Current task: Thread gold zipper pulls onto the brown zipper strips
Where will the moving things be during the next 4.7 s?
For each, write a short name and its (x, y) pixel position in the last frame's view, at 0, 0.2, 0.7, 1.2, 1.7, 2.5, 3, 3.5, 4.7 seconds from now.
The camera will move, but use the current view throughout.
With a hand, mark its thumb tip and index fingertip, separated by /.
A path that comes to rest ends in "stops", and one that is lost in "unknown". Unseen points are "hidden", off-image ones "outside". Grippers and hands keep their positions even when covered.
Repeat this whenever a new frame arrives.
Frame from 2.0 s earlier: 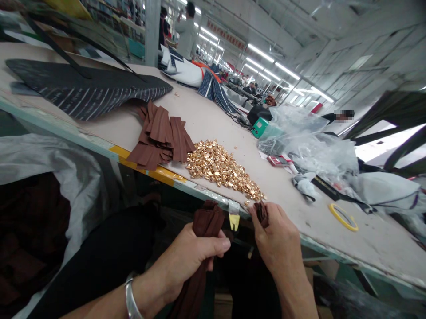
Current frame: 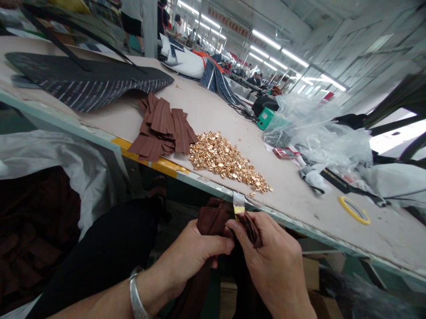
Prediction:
bundle of brown zipper strips: (208, 244) (207, 242) (207, 240) (206, 243) (212, 251) (211, 244) (210, 233) (214, 228) (217, 224)
bundle of brown zippers with gold pulls: (250, 230) (250, 229) (252, 232) (252, 229) (267, 244) (271, 275) (270, 241) (263, 234) (261, 230)
brown zipper strip: hidden hidden hidden hidden (224, 237) (234, 275) (235, 267) (231, 258) (232, 254)
left hand: (234, 247)/(232, 245) (234, 244)/(230, 244) (234, 239)/(230, 236) (235, 244)/(231, 239) (243, 270)/(239, 266) (239, 228)/(227, 243) (239, 224)/(234, 238) (242, 226)/(239, 235) (244, 225)/(242, 232)
right hand: (238, 220)/(237, 227) (235, 220)/(236, 222) (235, 223)/(237, 226) (236, 218)/(239, 224) (233, 240)/(237, 233) (239, 255)/(239, 254) (253, 229)/(241, 239) (245, 225)/(244, 240) (245, 224)/(245, 239)

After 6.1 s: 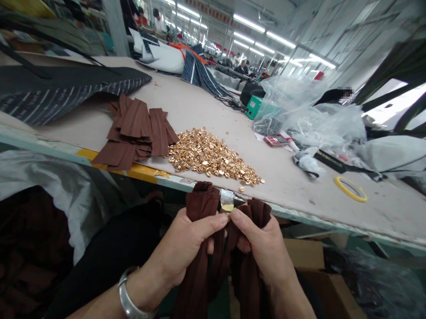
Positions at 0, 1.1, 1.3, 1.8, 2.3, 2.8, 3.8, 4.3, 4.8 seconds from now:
bundle of brown zipper strips: (199, 231) (200, 240) (198, 241) (197, 243) (198, 242) (195, 244) (195, 255) (195, 251) (194, 238)
bundle of brown zippers with gold pulls: (256, 222) (280, 207) (252, 194) (265, 246) (254, 254) (250, 228) (257, 246) (265, 250) (253, 234)
gold zipper pull: hidden hidden hidden (224, 229) (224, 230) (225, 225) (228, 215) stops
brown zipper strip: hidden hidden hidden hidden hidden hidden (214, 274) (218, 281) (224, 269)
left hand: (228, 216)/(220, 233) (227, 234)/(223, 241) (225, 232)/(222, 238) (224, 232)/(225, 238) (226, 226)/(223, 230) (224, 234)/(220, 230) (227, 236)/(222, 245) (230, 239)/(227, 238) (226, 228)/(221, 245)
right hand: (233, 211)/(235, 227) (249, 198)/(255, 208) (237, 187)/(243, 193) (231, 232)/(227, 228) (232, 238)/(225, 226) (227, 217)/(224, 216) (223, 245)/(226, 249) (227, 243)/(234, 235) (237, 227)/(234, 249)

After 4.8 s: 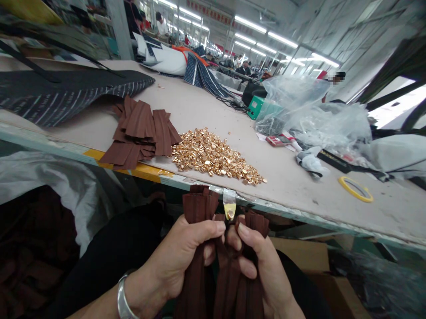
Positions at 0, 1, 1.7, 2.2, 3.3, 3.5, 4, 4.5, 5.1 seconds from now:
bundle of brown zipper strips: (197, 235) (203, 226) (203, 229) (200, 228) (202, 229) (202, 231) (203, 231) (210, 238) (196, 236)
bundle of brown zippers with gold pulls: (256, 232) (252, 225) (257, 218) (254, 223) (258, 220) (259, 218) (257, 182) (272, 217) (246, 183)
brown zipper strip: (227, 266) (227, 258) (226, 253) (224, 253) (224, 251) (225, 253) (228, 239) hidden hidden
left hand: (229, 226)/(224, 242) (236, 224)/(231, 228) (233, 215)/(224, 227) (228, 217)/(218, 226) (230, 215)/(222, 228) (230, 215)/(225, 228) (230, 204)/(227, 214) (243, 238)/(236, 236) (223, 224)/(220, 227)
right hand: (240, 225)/(236, 247) (233, 219)/(234, 235) (235, 207)/(238, 226) (234, 222)/(239, 233) (237, 210)/(235, 225) (236, 207)/(236, 225) (242, 175)/(247, 187) (251, 208)/(249, 228) (242, 181)/(245, 186)

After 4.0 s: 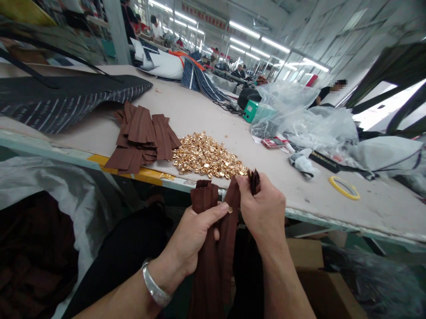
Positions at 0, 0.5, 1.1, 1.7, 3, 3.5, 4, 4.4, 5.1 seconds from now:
bundle of brown zipper strips: (205, 230) (211, 236) (198, 236) (205, 239) (212, 247) (202, 243) (202, 240) (201, 229) (204, 224)
bundle of brown zippers with gold pulls: (254, 183) (267, 215) (244, 184) (257, 240) (258, 247) (259, 239) (258, 239) (255, 228) (249, 221)
gold zipper pull: hidden hidden hidden (228, 223) (229, 210) stops
brown zipper strip: hidden hidden hidden hidden hidden (221, 262) (224, 266) (226, 264) (225, 254)
left hand: (229, 205)/(227, 214) (242, 235)/(235, 234) (224, 223)/(220, 226) (229, 221)/(226, 227) (247, 254)/(244, 237) (229, 226)/(224, 232) (232, 229)/(225, 231) (226, 216)/(220, 231) (231, 217)/(231, 225)
right hand: (240, 177)/(244, 188) (249, 208)/(247, 226) (240, 183)/(243, 187) (234, 229)/(228, 230) (222, 238)/(226, 248) (229, 234)/(228, 235) (226, 237)/(231, 231) (239, 218)/(241, 235) (233, 216)/(236, 233)

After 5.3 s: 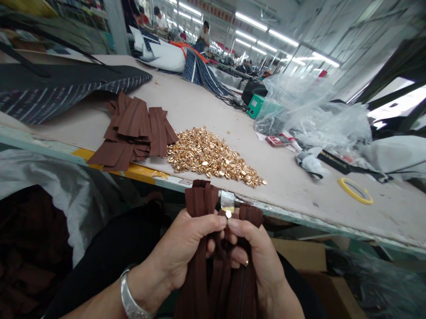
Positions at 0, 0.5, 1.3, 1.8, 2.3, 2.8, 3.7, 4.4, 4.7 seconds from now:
bundle of brown zipper strips: (199, 230) (199, 231) (197, 230) (196, 231) (198, 231) (201, 231) (192, 237) (192, 243) (194, 249)
bundle of brown zippers with gold pulls: (250, 227) (254, 224) (254, 225) (254, 226) (258, 221) (255, 186) (249, 184) (276, 220) (265, 264)
gold zipper pull: hidden hidden hidden hidden hidden hidden hidden (238, 213) (228, 239)
brown zipper strip: (221, 264) (223, 260) (223, 259) (223, 260) (224, 255) (227, 242) hidden hidden hidden
left hand: (230, 221)/(228, 230) (230, 216)/(224, 230) (225, 213)/(218, 227) (224, 214)/(217, 228) (227, 209)/(220, 229) (231, 209)/(225, 215) (221, 227)/(218, 233) (221, 227)/(221, 234) (226, 235)/(223, 236)
right hand: (230, 221)/(232, 240) (232, 213)/(232, 232) (232, 224)/(236, 236) (231, 224)/(236, 239) (234, 210)/(233, 227) (237, 179)/(241, 187) (238, 180)/(239, 175) (243, 212)/(240, 207) (235, 250)/(227, 246)

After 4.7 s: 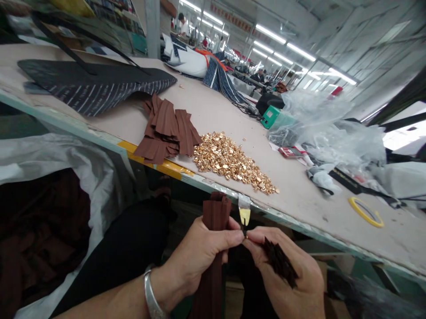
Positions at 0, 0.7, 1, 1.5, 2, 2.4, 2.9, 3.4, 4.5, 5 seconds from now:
bundle of brown zipper strips: (214, 241) (213, 242) (211, 242) (217, 245) (220, 251) (213, 244) (216, 242) (218, 231) stops
bundle of brown zippers with gold pulls: (280, 262) (274, 256) (263, 245) (281, 256) (283, 251) (272, 256) (273, 254) (268, 238) (271, 232) (267, 208)
gold zipper pull: (246, 237) (245, 236) (245, 230) (245, 220) stops
brown zipper strip: hidden hidden hidden hidden (239, 243) (233, 266) (237, 275) (237, 270) (238, 254) (242, 239)
left hand: (244, 232)/(240, 234) (242, 237)/(236, 235) (241, 235)/(234, 233) (248, 247)/(239, 244) (259, 275)/(259, 255) (245, 233)/(237, 242) (246, 233)/(242, 238) (249, 228)/(239, 239) (249, 217)/(240, 231) (247, 210)/(240, 220)
right hand: (251, 248)/(245, 242) (245, 242)/(244, 237) (246, 231)/(242, 225) (237, 245)/(239, 237) (251, 236)/(247, 244) (243, 243)/(242, 245) (241, 243)/(242, 249) (251, 229)/(251, 251) (251, 219)/(248, 235) (253, 198)/(257, 212)

